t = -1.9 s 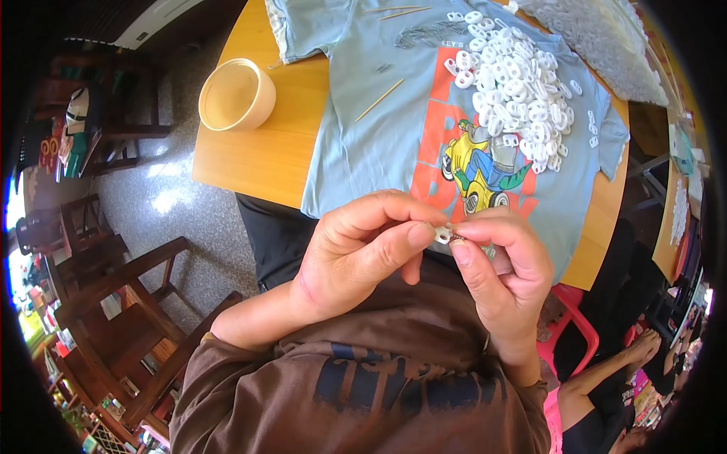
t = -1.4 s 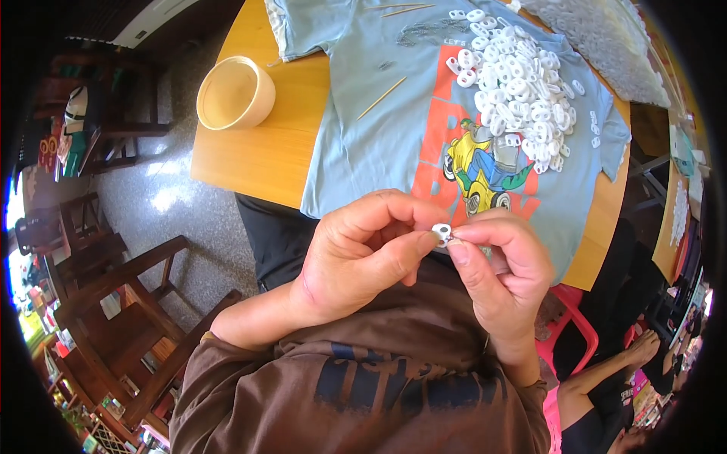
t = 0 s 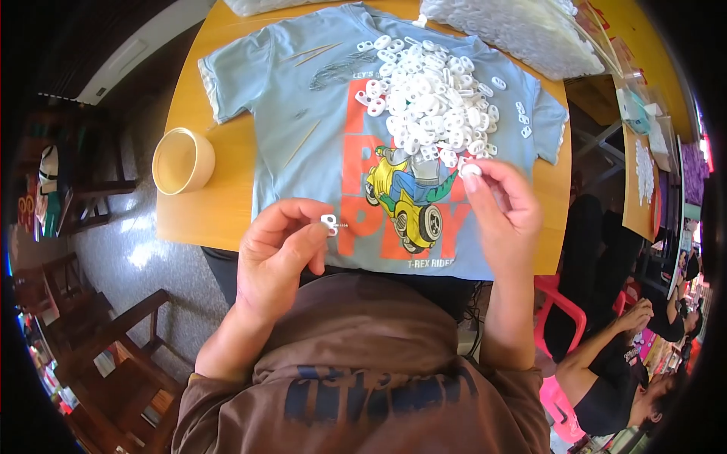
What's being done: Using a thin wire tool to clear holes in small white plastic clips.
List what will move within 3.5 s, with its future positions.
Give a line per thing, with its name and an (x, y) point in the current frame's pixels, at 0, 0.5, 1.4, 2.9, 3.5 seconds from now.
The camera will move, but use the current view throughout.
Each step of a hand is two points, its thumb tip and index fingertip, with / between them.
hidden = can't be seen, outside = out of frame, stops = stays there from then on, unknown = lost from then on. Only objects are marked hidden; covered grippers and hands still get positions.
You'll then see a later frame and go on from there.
small white two-hole clip insert with spring: (329, 224) (364, 262) (369, 260) (374, 257) (378, 264)
white oval plastic clip shell: (470, 171) (404, 256) (396, 260) (387, 252) (385, 260)
left hand: (318, 229)/(323, 213) (345, 270)/(354, 248) (352, 267)/(360, 252) (365, 270)/(368, 245) (372, 282)/(368, 248)
right hand: (469, 183)/(470, 168) (420, 254)/(398, 245) (405, 262)/(393, 255) (391, 259)/(388, 229) (393, 265)/(383, 234)

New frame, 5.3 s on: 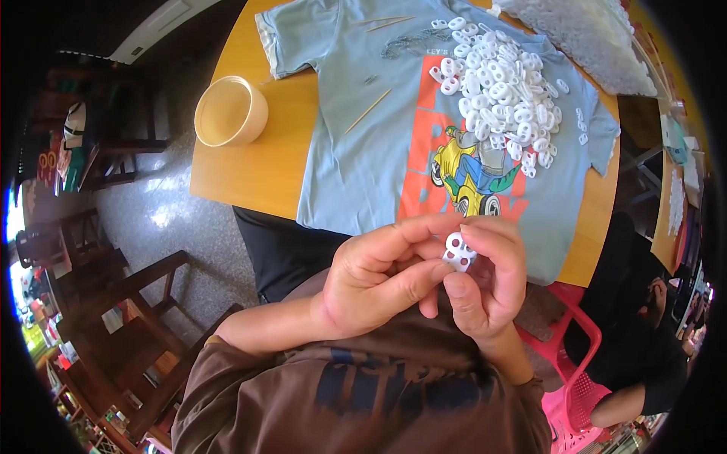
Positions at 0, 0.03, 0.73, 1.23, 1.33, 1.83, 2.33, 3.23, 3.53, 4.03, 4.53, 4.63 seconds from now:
small white two-hole clip insert with spring: (457, 260) (456, 260) (452, 263) (443, 265) (441, 263) (440, 253) (436, 246) (444, 259) (448, 264) (451, 275) stops
white oval plastic clip shell: (459, 245) (458, 245) (452, 252) (446, 253) (443, 250) (446, 241) (441, 235) (448, 247) (449, 251) (452, 265) (446, 272) (449, 271)
left hand: (435, 269)/(451, 218) (435, 269)/(451, 216) (431, 278)/(447, 233) (425, 269)/(436, 228) (422, 266)/(433, 228) (423, 260)/(430, 228) (426, 258)/(431, 208) (422, 274)/(438, 227) (426, 277)/(436, 231) (434, 290)/(437, 249) (437, 288)/(440, 259) (438, 288)/(442, 260)
right hand: (449, 268)/(470, 232) (447, 270)/(468, 232) (439, 279)/(460, 239) (447, 267)/(460, 245) (454, 264)/(459, 243) (453, 255)/(462, 239) (461, 244)/(459, 226) (439, 272)/(452, 230) (438, 278)/(451, 235) (450, 300)/(450, 250) (450, 299)/(450, 257) (450, 295)/(451, 258)

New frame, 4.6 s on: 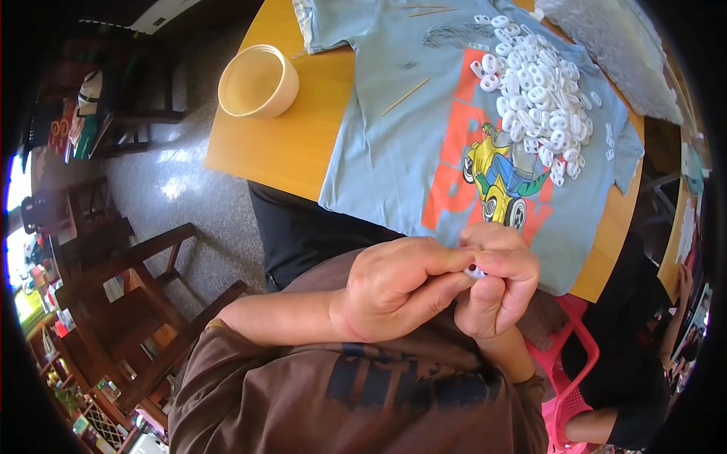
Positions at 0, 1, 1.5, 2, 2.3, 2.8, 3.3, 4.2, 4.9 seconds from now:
small white two-hole clip insert with spring: (475, 275) (210, 169) hidden hidden hidden hidden hidden hidden hidden
white oval plastic clip shell: (475, 269) (208, 166) hidden hidden hidden hidden hidden hidden hidden
small white two-hole clip insert: (610, 154) (610, 154) (610, 154) (610, 154) (610, 154) (610, 154) (610, 154) (586, 141) (590, 142)
left hand: (460, 285)/(469, 257) (201, 171)/(205, 158) (222, 165)/(223, 157) (126, 137)/(125, 127) (149, 158)/(144, 142) (361, 206)/(382, 202) (389, 199)/(411, 196) (449, 23)/(448, 15) (455, 45)/(454, 40)
right hand: (475, 294)/(479, 257) (505, 244)/(510, 222) (564, 225)/(583, 206) (559, 224)/(581, 203) (554, 222)/(576, 201) (557, 225)/(572, 213) (617, 165)/(625, 157) (593, 148)/(595, 141) (601, 151)/(599, 136)

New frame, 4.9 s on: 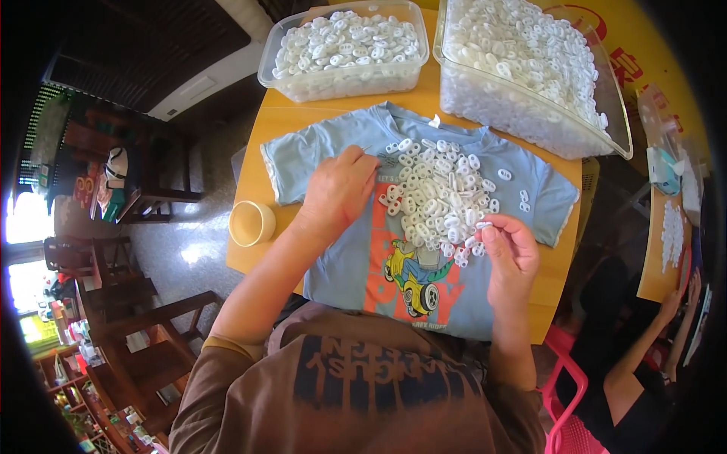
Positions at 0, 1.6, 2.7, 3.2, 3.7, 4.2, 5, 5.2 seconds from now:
small white two-hole clip insert: (484, 225) (410, 268) (410, 272) (412, 268) (402, 267) (403, 286) (404, 272) (399, 270)
left hand: (372, 174)/(371, 170) (387, 260)/(397, 258) (395, 268)/(393, 267) (392, 272)/(397, 261) (395, 283)/(395, 266) (397, 295)/(396, 292) (400, 276)/(400, 274) (394, 271)/(395, 268)
right hand: (489, 232)/(490, 219) (417, 275)/(418, 257) (414, 280)/(417, 265) (412, 278)/(414, 262) (413, 273)/(411, 258) (412, 283)/(410, 272) (414, 277)/(412, 269) (436, 273)/(442, 252)

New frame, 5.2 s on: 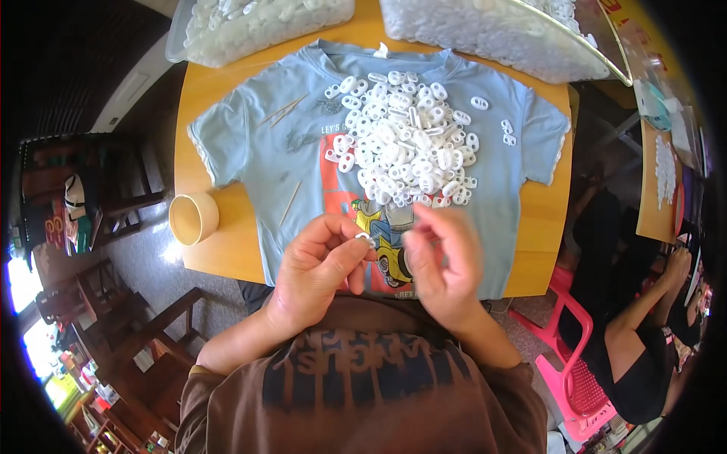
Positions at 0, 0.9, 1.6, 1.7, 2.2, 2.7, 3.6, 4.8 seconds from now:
small white two-hole clip insert: (365, 239) (345, 255) (360, 269) (359, 266) (355, 260) (355, 261) (355, 272) (360, 270)
white oval plastic clip shell: hidden (447, 196) (395, 258) (396, 258) (385, 262) (384, 264) (373, 268) (383, 263)
left hand: (358, 242)/(358, 239) (340, 263)/(339, 253) (346, 286)/(349, 260) (342, 281)/(347, 257) (347, 276)/(349, 247) (352, 273)/(348, 254) (348, 283)/(350, 264) (348, 278)/(353, 258)
right hand: (410, 237)/(415, 210) (457, 202)/(461, 192) (410, 259)/(397, 230) (411, 256)/(397, 230) (403, 265)/(392, 236) (388, 272)/(387, 246) (377, 272)/(374, 247) (386, 279)/(379, 244)

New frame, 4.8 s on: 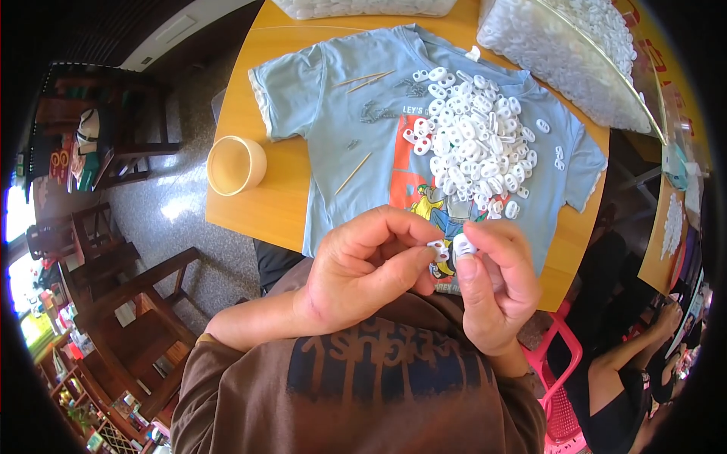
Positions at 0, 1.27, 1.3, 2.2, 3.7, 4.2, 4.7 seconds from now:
small white two-hole clip insert: (437, 251) (380, 217) stops
white oval plastic clip shell: (462, 247) (470, 226) (472, 229) (465, 250) (434, 265) (439, 276) (441, 281)
thin wooden pick: (354, 173) hidden hidden (431, 262) (421, 271) stops
left hand: (421, 258)/(431, 237) (351, 182)/(353, 168) (351, 179)/(352, 167) (397, 261)/(408, 251) (407, 278)/(407, 265) (413, 283)/(409, 271) (400, 280)/(408, 277)
right hand: (461, 263)/(463, 228) (482, 230)/(468, 197) (484, 234)/(468, 199) (486, 256)/(459, 213) (432, 286)/(435, 244) (431, 283)/(437, 263) (428, 291)/(434, 282)

